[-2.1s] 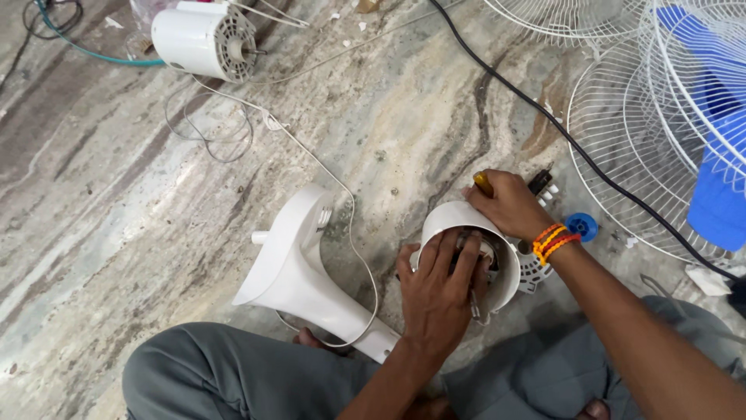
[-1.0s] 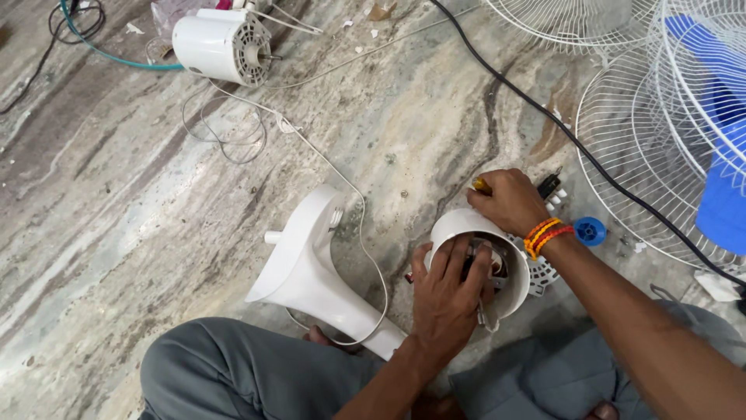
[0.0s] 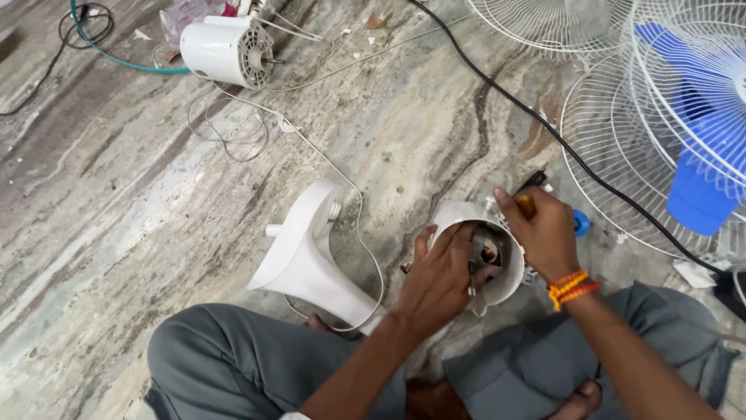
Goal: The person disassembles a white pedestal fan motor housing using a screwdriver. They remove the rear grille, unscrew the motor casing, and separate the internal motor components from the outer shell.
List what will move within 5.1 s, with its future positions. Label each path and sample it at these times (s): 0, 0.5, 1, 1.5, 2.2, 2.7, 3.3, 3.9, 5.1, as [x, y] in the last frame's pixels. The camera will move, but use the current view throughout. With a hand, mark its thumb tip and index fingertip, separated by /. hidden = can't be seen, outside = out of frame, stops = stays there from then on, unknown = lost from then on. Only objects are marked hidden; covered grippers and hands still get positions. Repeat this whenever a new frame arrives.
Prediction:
yellow-handled screwdriver: [526, 205] [511, 246] [515, 249] [532, 255] [448, 297] [466, 264] [506, 231] [523, 216] [510, 237]
white plastic motor housing shell: [476, 250] [475, 256] [477, 252] [465, 244] [448, 212] [471, 196] stops
metal fan motor with white neck bracket: [483, 255] [475, 258] [478, 254] [466, 248] [455, 229] [468, 205] [476, 182] [474, 184] [487, 197]
white plastic fan stand: [312, 264] [312, 264] [312, 264] [312, 264] [316, 271] [323, 269] [337, 271] [356, 267] [367, 271]
left hand: [492, 271]/[473, 236] [473, 265]/[456, 266] [479, 259]/[462, 265] [464, 233]/[450, 231] [456, 206]/[437, 214] [480, 204]/[442, 141] [488, 189]/[441, 130] [477, 227]/[443, 149] [482, 254]/[452, 161]
right hand: [497, 192]/[519, 216] [501, 244]/[504, 222] [506, 248]/[511, 227] [506, 236]/[519, 232] [434, 286]/[455, 291] [454, 258]/[474, 268] [484, 214]/[498, 233] [498, 200]/[515, 222] [481, 240]/[495, 246]

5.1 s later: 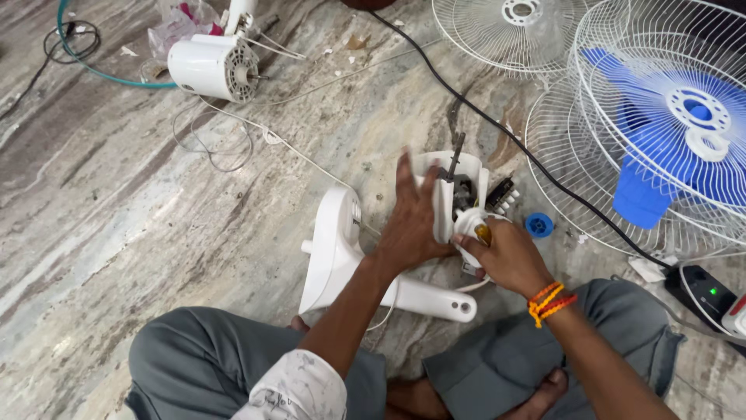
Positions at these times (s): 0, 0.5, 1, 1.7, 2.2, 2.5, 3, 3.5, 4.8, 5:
yellow-handled screwdriver: [484, 234] [498, 236] [527, 217] [494, 207] [506, 200] [507, 196] [509, 190] [503, 213] [462, 198] [457, 202]
white plastic motor housing shell: [446, 201] [449, 206] [447, 217] [442, 216] [442, 227] [437, 230] [433, 212] [415, 219] stops
metal fan motor with white neck bracket: [463, 198] [461, 185] [472, 190] [458, 189] [462, 195] [465, 204] [460, 207] [445, 213] [438, 217] [438, 217]
left hand: [459, 252]/[430, 166] [450, 263]/[409, 175] [437, 275]/[418, 188] [436, 264]/[413, 183] [432, 265]/[421, 193] [427, 266]/[416, 201] [438, 260]/[423, 176] [404, 248]/[413, 189] [403, 254]/[415, 192] [403, 254]/[415, 192]
right hand: [458, 238]/[471, 243] [472, 232]/[482, 234] [492, 216]/[498, 238] [468, 210]/[476, 227] [477, 208]/[481, 224] [478, 206]/[475, 221] [477, 195]/[471, 205] [476, 211]/[473, 225] [463, 195]/[474, 187] [461, 200]/[468, 191]

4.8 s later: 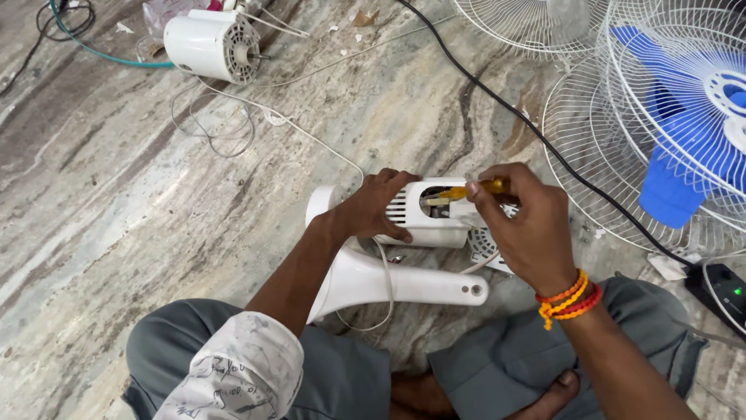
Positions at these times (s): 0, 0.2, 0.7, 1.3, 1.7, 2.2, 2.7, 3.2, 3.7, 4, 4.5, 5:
yellow-handled screwdriver: [472, 190] [466, 193] [460, 195] [457, 195] [455, 196] [452, 196] [447, 189] [442, 190] [440, 192] [437, 191] stops
right hand: [474, 187]/[486, 178] [471, 192]/[479, 182] [463, 195]/[474, 188] [459, 194]/[471, 187] [460, 196]/[471, 187] [449, 198]/[460, 190] [446, 188]/[449, 187] [443, 187]/[455, 186] [442, 189]/[460, 195] [437, 192]/[446, 193] [437, 189]/[460, 190] [433, 192]/[439, 186]

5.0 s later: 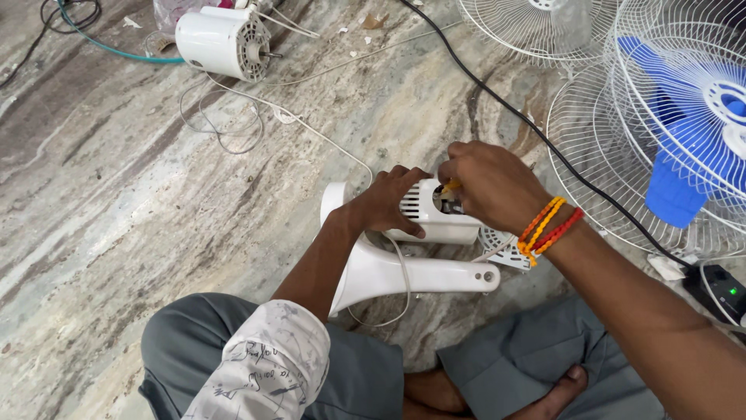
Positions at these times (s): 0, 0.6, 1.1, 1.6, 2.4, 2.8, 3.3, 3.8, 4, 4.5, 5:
yellow-handled screwdriver: [451, 186] [457, 186] [453, 191] [457, 181] [454, 181] [449, 179] [455, 169] [443, 183] [444, 183] [445, 182] [452, 173]
right hand: [449, 190]/[454, 184] [452, 174]/[465, 188] [451, 178]/[470, 196] [452, 190]/[465, 189] [456, 184]/[464, 177] [443, 177]/[477, 176] [450, 182]/[459, 174] [444, 177]/[469, 176] [448, 181]/[466, 173] [443, 174]/[473, 175] [456, 177]/[457, 171]

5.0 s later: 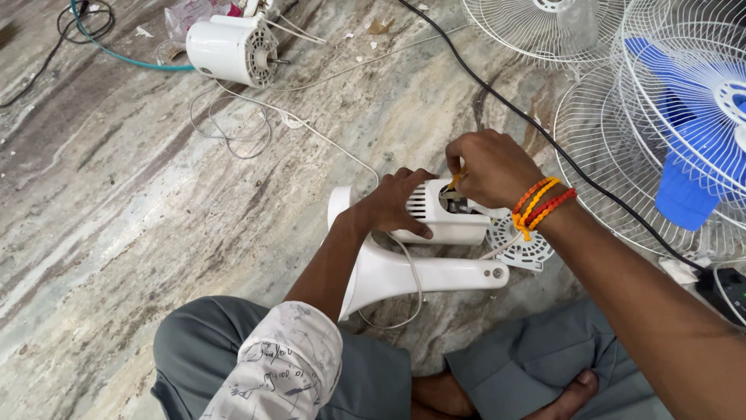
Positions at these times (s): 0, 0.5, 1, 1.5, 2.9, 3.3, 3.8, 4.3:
yellow-handled screwdriver: [458, 177] [455, 185] [457, 182] [454, 187] hidden hidden [455, 193] [461, 187]
right hand: [462, 181]/[463, 175] [457, 183]/[479, 179] [457, 186]/[472, 182] [462, 189]/[468, 183] [462, 193]/[471, 187] [465, 194]/[469, 189] [467, 196]/[470, 189] [466, 189]/[477, 185]

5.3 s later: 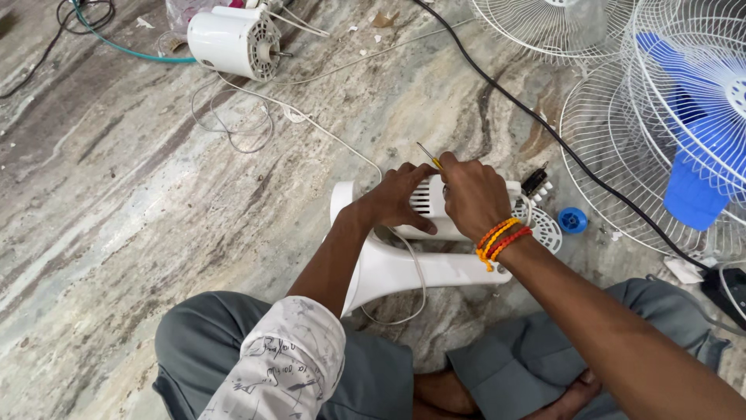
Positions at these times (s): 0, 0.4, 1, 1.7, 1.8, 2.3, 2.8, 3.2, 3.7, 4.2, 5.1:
yellow-handled screwdriver: [437, 162] [438, 168] [438, 172] [548, 160] [560, 169] [582, 201] [605, 207] [611, 205] [545, 191] [513, 193] [540, 195]
white plastic motor housing shell: [439, 208] [440, 208] [440, 208] [439, 207] [440, 207] [438, 206] [438, 207] [438, 207] [436, 206] [437, 208] [406, 201]
metal fan motor with white neck bracket: [465, 198] [465, 198] [465, 198] [465, 198] [465, 198] [465, 198] [465, 198] [465, 198] [465, 198] [466, 199] [488, 204]
white plastic fan stand: [380, 267] [380, 267] [380, 267] [380, 267] [380, 267] [380, 267] [380, 267] [380, 267] [380, 267] [380, 267] [364, 263]
left hand: [431, 235]/[436, 173] [431, 234]/[434, 173] [431, 236]/[434, 175] [430, 236]/[437, 176] [430, 234]/[437, 175] [428, 234]/[435, 177] [429, 235]/[436, 177] [430, 236]/[437, 177] [426, 235]/[435, 175] [424, 241]/[435, 177] [392, 234]/[404, 170]
right hand: [454, 186]/[450, 175] [455, 188]/[450, 172] [453, 187]/[449, 168] [525, 173]/[530, 170] [543, 184]/[545, 176] [569, 213]/[578, 209] [599, 218]/[594, 212] [598, 212]/[600, 207] [517, 193]/[541, 196] [493, 209]/[504, 196] [520, 209]/[532, 198]

